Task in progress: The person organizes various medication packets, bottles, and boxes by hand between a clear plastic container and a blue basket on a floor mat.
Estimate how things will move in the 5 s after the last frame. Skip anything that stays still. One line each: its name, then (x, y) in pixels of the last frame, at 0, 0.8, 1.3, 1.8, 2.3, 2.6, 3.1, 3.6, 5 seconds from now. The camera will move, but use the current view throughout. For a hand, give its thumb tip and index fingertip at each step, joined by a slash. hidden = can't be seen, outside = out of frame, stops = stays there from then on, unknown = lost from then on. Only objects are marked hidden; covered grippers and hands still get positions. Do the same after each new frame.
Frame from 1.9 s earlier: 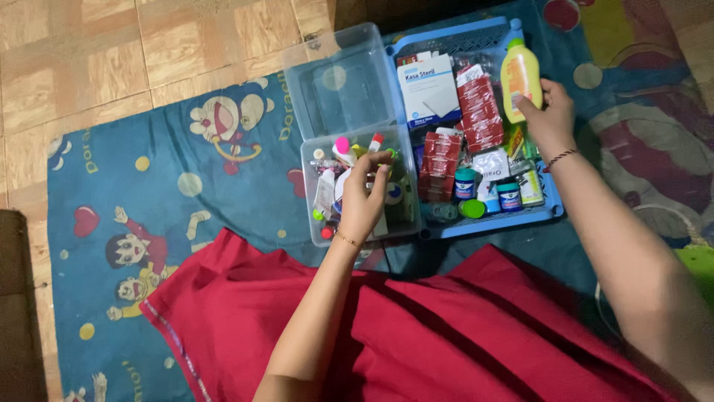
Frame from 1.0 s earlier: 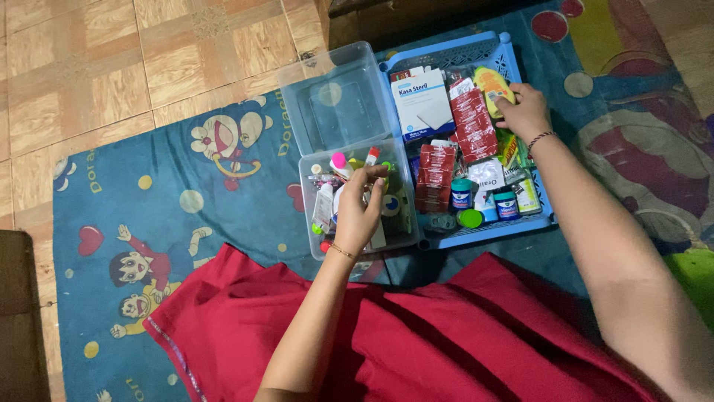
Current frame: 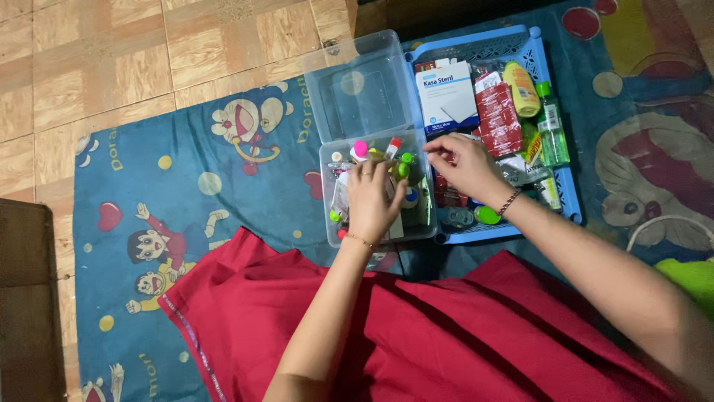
amber oil bottle with green cap: (402, 174) (407, 175) (403, 161) (427, 172) (427, 187) (460, 152) (449, 156) (447, 168) (438, 161)
left hand: (403, 183)/(392, 163) (406, 171)/(396, 163) (404, 164)/(398, 143) (393, 160)/(398, 136) (384, 178)/(385, 167) (375, 185)/(379, 176) (374, 189)/(378, 180) (373, 191)/(375, 182) (399, 193)/(400, 180)
right hand: (431, 157)/(429, 149) (440, 167)/(434, 158) (444, 163)/(438, 156) (447, 161)/(429, 158) (442, 201)/(428, 186) (464, 175)/(461, 163) (449, 171)/(456, 159) (446, 181)/(460, 171) (442, 197)/(450, 195)

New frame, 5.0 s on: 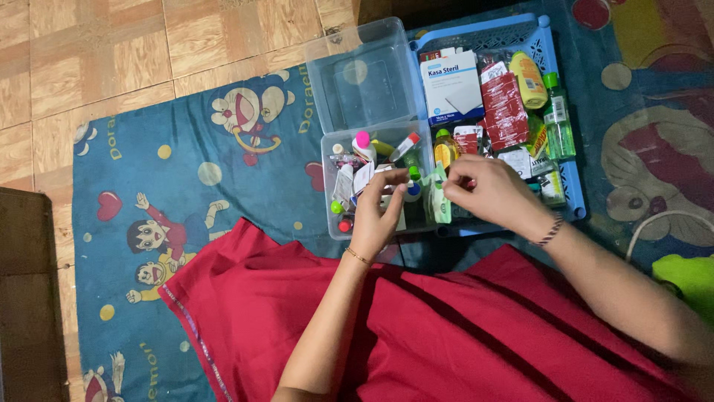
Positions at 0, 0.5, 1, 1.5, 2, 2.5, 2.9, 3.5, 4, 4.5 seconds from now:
light green sachet: (440, 194) (458, 199) (435, 166) (437, 156) (501, 69) (500, 44) (500, 41) (497, 37) stops
left hand: (404, 185)/(404, 171) (429, 196)/(432, 184) (406, 169)/(410, 164) (406, 165)/(408, 157) (401, 164)/(403, 155) (398, 162)/(401, 155) (396, 164)/(400, 157) (392, 164)/(396, 154) (370, 166)/(373, 156) (388, 177)/(389, 166)
right hand: (448, 189)/(456, 187) (480, 175)/(489, 183) (519, 121)/(476, 136) (449, 183)/(444, 177) (504, 82)/(497, 86) (496, 56)/(490, 58) (495, 54)/(490, 56) (501, 54)/(493, 52) (461, 109)/(453, 105) (414, 147)/(410, 132)

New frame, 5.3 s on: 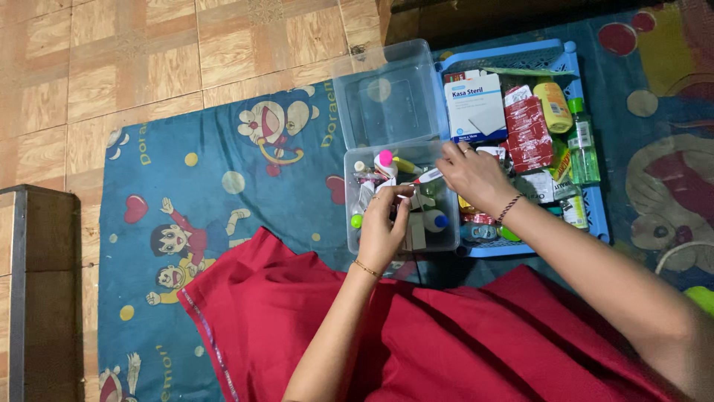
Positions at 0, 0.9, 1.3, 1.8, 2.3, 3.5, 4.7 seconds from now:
red and white digital thermometer: (430, 175) (449, 182) (457, 184) (476, 171) (523, 148) (504, 168) hidden
left hand: (407, 199)/(409, 192) (410, 198)/(392, 166) (420, 202)/(415, 190) (442, 207)/(440, 202) (435, 203)/(437, 195) (417, 196)/(420, 188) (380, 163)/(380, 147)
right hand: (446, 176)/(446, 166) (473, 188)/(476, 174) (490, 179)/(478, 172) (484, 175)/(472, 164) (521, 149)/(513, 143) (504, 165)/(507, 152) (468, 175)/(466, 167)

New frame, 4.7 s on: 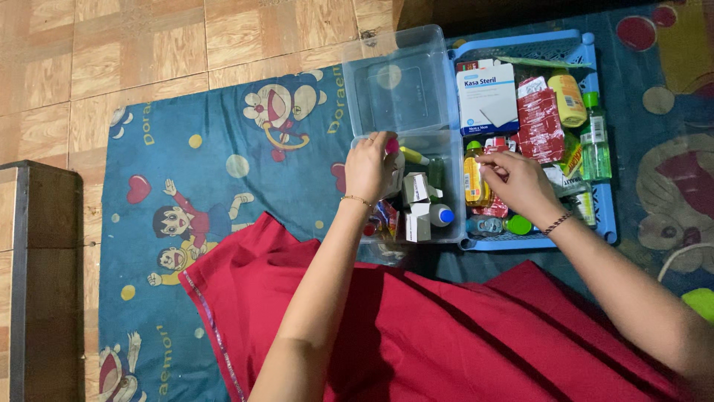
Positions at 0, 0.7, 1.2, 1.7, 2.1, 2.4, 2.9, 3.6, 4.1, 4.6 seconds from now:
white Soffell bottle with pink cap: (393, 156) (404, 146) (445, 171) (490, 172) (552, 158) (556, 173) (553, 183) (559, 184) (562, 189) (562, 189)
left hand: (393, 153)/(394, 137) (408, 131)/(399, 111) (443, 145)/(432, 125) (471, 160)/(460, 134) (519, 197)/(517, 169) (529, 216)/(528, 189) (524, 233)/(526, 209) (531, 233)/(537, 210) (509, 208)/(516, 190) (404, 196)/(405, 166)
right hand: (482, 169)/(480, 160) (478, 167)/(473, 158) (454, 203)/(450, 176) (482, 195)/(482, 172) (536, 177)/(544, 157) (540, 189)/(548, 173) (536, 199)/(543, 184) (543, 191)/(552, 174) (514, 191)/(506, 165) (444, 212)/(439, 169)

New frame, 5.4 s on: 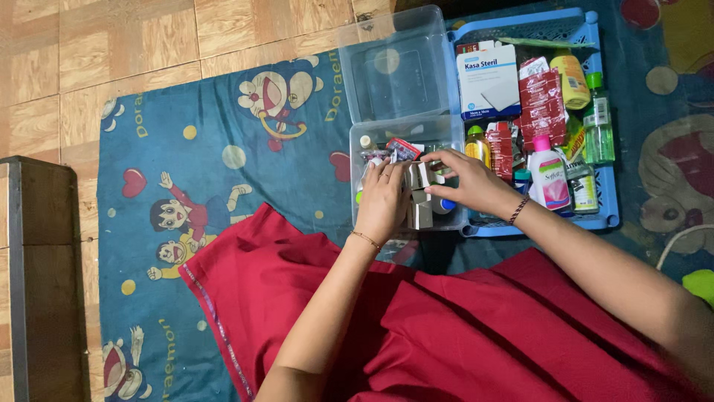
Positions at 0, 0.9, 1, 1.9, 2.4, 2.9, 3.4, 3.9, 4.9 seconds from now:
white Domperidone box: (418, 175) (431, 169) (434, 168) (463, 145) (506, 90) (522, 84) (527, 70) (533, 78) (536, 79)
left hand: (409, 192)/(407, 161) (417, 196)/(406, 156) (418, 197)/(408, 155) (461, 183)/(439, 142) (510, 135)/(474, 109) (504, 129)/(487, 114) (475, 145)/(472, 130) (467, 156)/(463, 141) (419, 194)/(414, 175)
right hand: (427, 192)/(422, 160) (444, 179)/(444, 147) (449, 182)/(449, 148) (506, 182)/(499, 113) (501, 158)/(506, 134) (508, 124)/(532, 97) (514, 98)/(544, 79) (518, 106)/(556, 74) (438, 225)/(431, 179)

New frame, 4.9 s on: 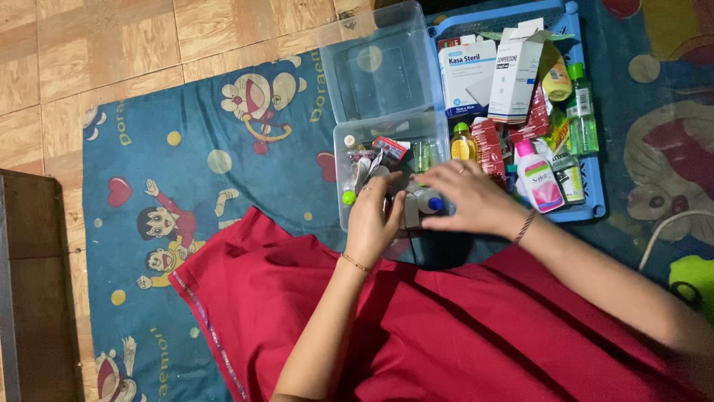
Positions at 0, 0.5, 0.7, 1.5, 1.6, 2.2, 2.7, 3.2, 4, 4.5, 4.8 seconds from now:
white Domperidone box with handwriting: (411, 210) (410, 210) (409, 207) (422, 188) (426, 184) (438, 161) (502, 130) (593, 106) (568, 119) stops
left hand: (403, 194)/(397, 175) (408, 206)/(408, 186) (411, 204)/(405, 184) (430, 227)/(391, 164) (433, 225)/(395, 164) (440, 203)/(417, 172) (499, 177)/(489, 154) (507, 175)/(499, 155) (499, 183)/(494, 165) stops
right hand: (425, 224)/(416, 177) (427, 231)/(422, 201) (427, 229)/(419, 198) (432, 205)/(437, 168) (437, 199)/(444, 162) (459, 181)/(459, 144) (508, 162)/(502, 142) (586, 127)/(587, 112) (570, 132)/(571, 121) (582, 127)/(581, 120) (599, 115)/(595, 106)

